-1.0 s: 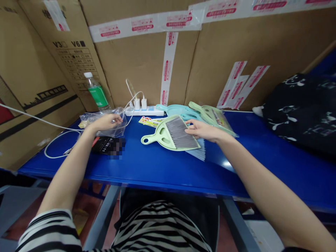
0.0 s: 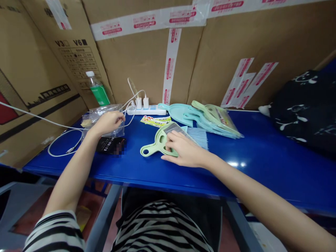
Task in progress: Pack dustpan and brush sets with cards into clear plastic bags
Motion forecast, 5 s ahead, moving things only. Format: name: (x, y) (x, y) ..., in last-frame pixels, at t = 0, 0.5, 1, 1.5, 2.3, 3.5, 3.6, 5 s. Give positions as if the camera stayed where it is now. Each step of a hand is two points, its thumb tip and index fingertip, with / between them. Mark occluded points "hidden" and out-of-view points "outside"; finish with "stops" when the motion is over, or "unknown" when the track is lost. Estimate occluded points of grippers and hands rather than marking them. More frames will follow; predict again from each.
green dustpan: (167, 142) (167, 142) (167, 136) (169, 141) (176, 145) (155, 119) (157, 116) (177, 108)
green brush with grey bristles: (168, 137) (166, 138) (169, 135) (171, 134) (191, 133) (201, 140) (201, 140) (203, 152)
green dustpan: (217, 116) (217, 116) (217, 116) (217, 116) (217, 116) (217, 116) (217, 116) (236, 119)
green brush with grey bristles: (216, 113) (216, 113) (216, 113) (216, 113) (216, 113) (216, 113) (216, 113) (236, 116)
clear plastic bag: (225, 120) (225, 120) (225, 120) (225, 120) (225, 120) (225, 120) (225, 120) (243, 124)
yellow printed card: (224, 117) (224, 117) (224, 117) (224, 117) (224, 117) (224, 117) (224, 117) (240, 120)
bagged blue dustpan and brush set: (211, 124) (211, 124) (211, 124) (211, 124) (211, 124) (211, 124) (211, 124) (207, 112)
left hand: (119, 121)/(123, 124) (131, 125)/(135, 128) (159, 145)/(160, 133) (157, 145)/(164, 135) (151, 140)/(159, 140) (135, 123)/(140, 122) (138, 117)/(142, 115) (160, 104)/(164, 106)
right hand: (161, 157)/(171, 157) (162, 151)/(172, 152) (163, 148)/(174, 149) (166, 140)/(175, 149) (185, 136)/(197, 145) (185, 140)/(201, 149) (186, 141)/(199, 151) (209, 122)/(204, 121)

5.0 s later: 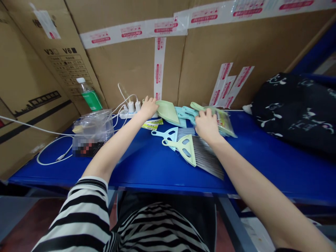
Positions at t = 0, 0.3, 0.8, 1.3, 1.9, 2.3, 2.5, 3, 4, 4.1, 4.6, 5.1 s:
green dustpan: (167, 111) (174, 116) (178, 118) (173, 116) stops
green brush with grey bristles: (193, 152) (193, 152) (193, 152) (193, 152) (194, 152) (193, 151) (193, 151) (188, 147) (185, 148) (185, 149) (187, 152) (189, 155)
light blue brush: (176, 135) (176, 135) (176, 135) (176, 135) (176, 135) (175, 137) (175, 137) (176, 142) (175, 140) (174, 140) (177, 144) (179, 144)
bagged blue dustpan and brush set: (192, 114) (194, 113) (192, 116) (201, 122) stops
left hand: (151, 107)/(155, 110) (158, 111)/(162, 113) (166, 119)/(170, 117) (156, 143)/(160, 142) (154, 146)/(162, 138) (152, 141)/(159, 137) (151, 143)/(160, 138) (152, 143)/(158, 141) (152, 145)/(157, 144) (152, 145)/(157, 144) (156, 144)/(158, 145) (154, 149)/(160, 144)
right hand: (198, 123)/(193, 122) (195, 121)/(192, 119) (192, 125)/(192, 124) (181, 132)/(179, 131) (173, 149)/(173, 140) (179, 146)/(177, 142) (179, 145)/(177, 142) (176, 142)/(172, 139) (175, 138)/(169, 136) (176, 139)/(168, 138) (175, 140)/(170, 140) (176, 140)/(171, 140)

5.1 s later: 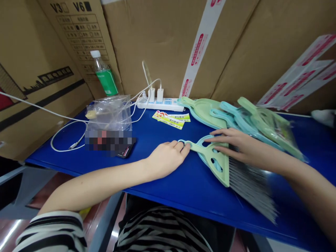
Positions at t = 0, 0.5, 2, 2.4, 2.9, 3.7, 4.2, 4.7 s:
right hand: (213, 147)/(201, 144) (212, 141)/(203, 140) (210, 150)/(198, 138) (210, 154)/(198, 141) (212, 160)/(199, 139) (211, 157)/(198, 139) (212, 155)/(198, 136) (213, 157)/(198, 138)

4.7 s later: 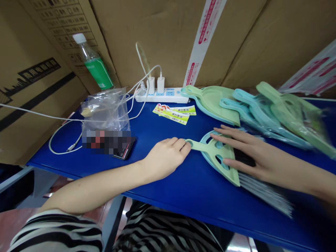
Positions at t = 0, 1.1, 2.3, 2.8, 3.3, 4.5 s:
green brush with grey bristles: (231, 162) (232, 158) (251, 161) (261, 174) (261, 180) (277, 210)
light blue brush: (215, 148) (216, 144) (229, 143) (235, 153) (238, 160) hidden
green dustpan: (291, 113) (291, 113) (298, 118) hidden hidden (208, 151)
green brush with grey bristles: (292, 110) (292, 110) (298, 109) hidden hidden (208, 145)
clear plastic bag: (304, 121) (304, 121) (314, 132) hidden hidden (212, 156)
yellow printed card: (311, 121) (311, 121) hidden hidden hidden (223, 148)
left hand: (178, 151)/(187, 145) (178, 150)/(187, 146) (184, 150)/(193, 147) (187, 159)/(203, 155) (190, 158)/(200, 156) (175, 148)/(194, 140)
right hand: (222, 158)/(205, 135) (227, 154)/(212, 131) (272, 105)/(281, 100) unknown

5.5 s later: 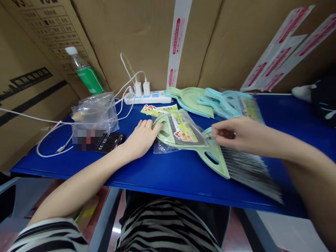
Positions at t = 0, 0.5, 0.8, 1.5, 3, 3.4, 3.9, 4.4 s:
green brush with grey bristles: (223, 158) (221, 162) (221, 155) (244, 150) (246, 147) stops
light blue brush: (209, 133) (236, 129) (236, 129) (245, 143) (256, 131) stops
green dustpan: (176, 134) (170, 134) (166, 133) (171, 140) (172, 144) (172, 142) (171, 143) (162, 148)
green brush with grey bristles: (174, 129) (169, 129) (165, 128) (169, 134) (169, 137) (170, 137) (170, 137) (162, 141)
clear plastic bag: (178, 134) (174, 134) (170, 132) (176, 139) (178, 142) (178, 141) (179, 143) (168, 146)
yellow printed card: (182, 127) (177, 128) (173, 127) (178, 133) (178, 137) (179, 135) (191, 133) (187, 108)
left hand: (146, 133)/(159, 126) (142, 133)/(155, 125) (139, 133)/(151, 125) (141, 135)/(154, 128) (140, 134)/(153, 131) (142, 133)/(154, 130) (139, 135)/(153, 131) (135, 136)/(144, 138)
right hand: (205, 140)/(223, 143) (199, 153)/(206, 145) (204, 158)/(201, 147) (210, 139)/(205, 131) (190, 127)/(193, 133) (184, 131)/(180, 122) (185, 135)/(189, 128) (188, 104)/(188, 105)

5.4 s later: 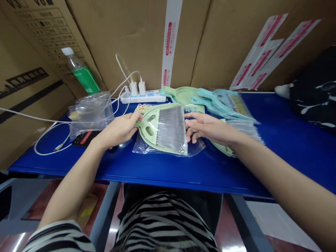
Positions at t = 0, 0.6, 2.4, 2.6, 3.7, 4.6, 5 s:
green brush with grey bristles: (227, 143) (227, 143) (227, 143) (227, 143) (238, 149) (245, 144) (245, 144)
light blue brush: (244, 127) (244, 127) (244, 127) (244, 127) (266, 135) (289, 161) hidden
green dustpan: (160, 134) (170, 130) (167, 142) (167, 142) (170, 144) (168, 126) (162, 111)
green brush with grey bristles: (160, 128) (169, 125) (168, 136) (168, 136) (170, 138) (175, 135) (232, 121)
clear plastic bag: (168, 133) (183, 130) (97, 111) (96, 110) (88, 114) stops
left hand: (134, 127)/(141, 123) (149, 133)/(158, 134) (114, 116)/(110, 121) (110, 114)/(108, 120) (151, 139)/(154, 131) (152, 133)/(153, 124) (141, 113)/(144, 106)
right hand: (180, 124)/(177, 122) (182, 125)/(178, 117) (175, 141)/(171, 129) (184, 134)/(176, 126) (204, 128)/(199, 127) (169, 143)/(178, 147) (223, 129)/(232, 141)

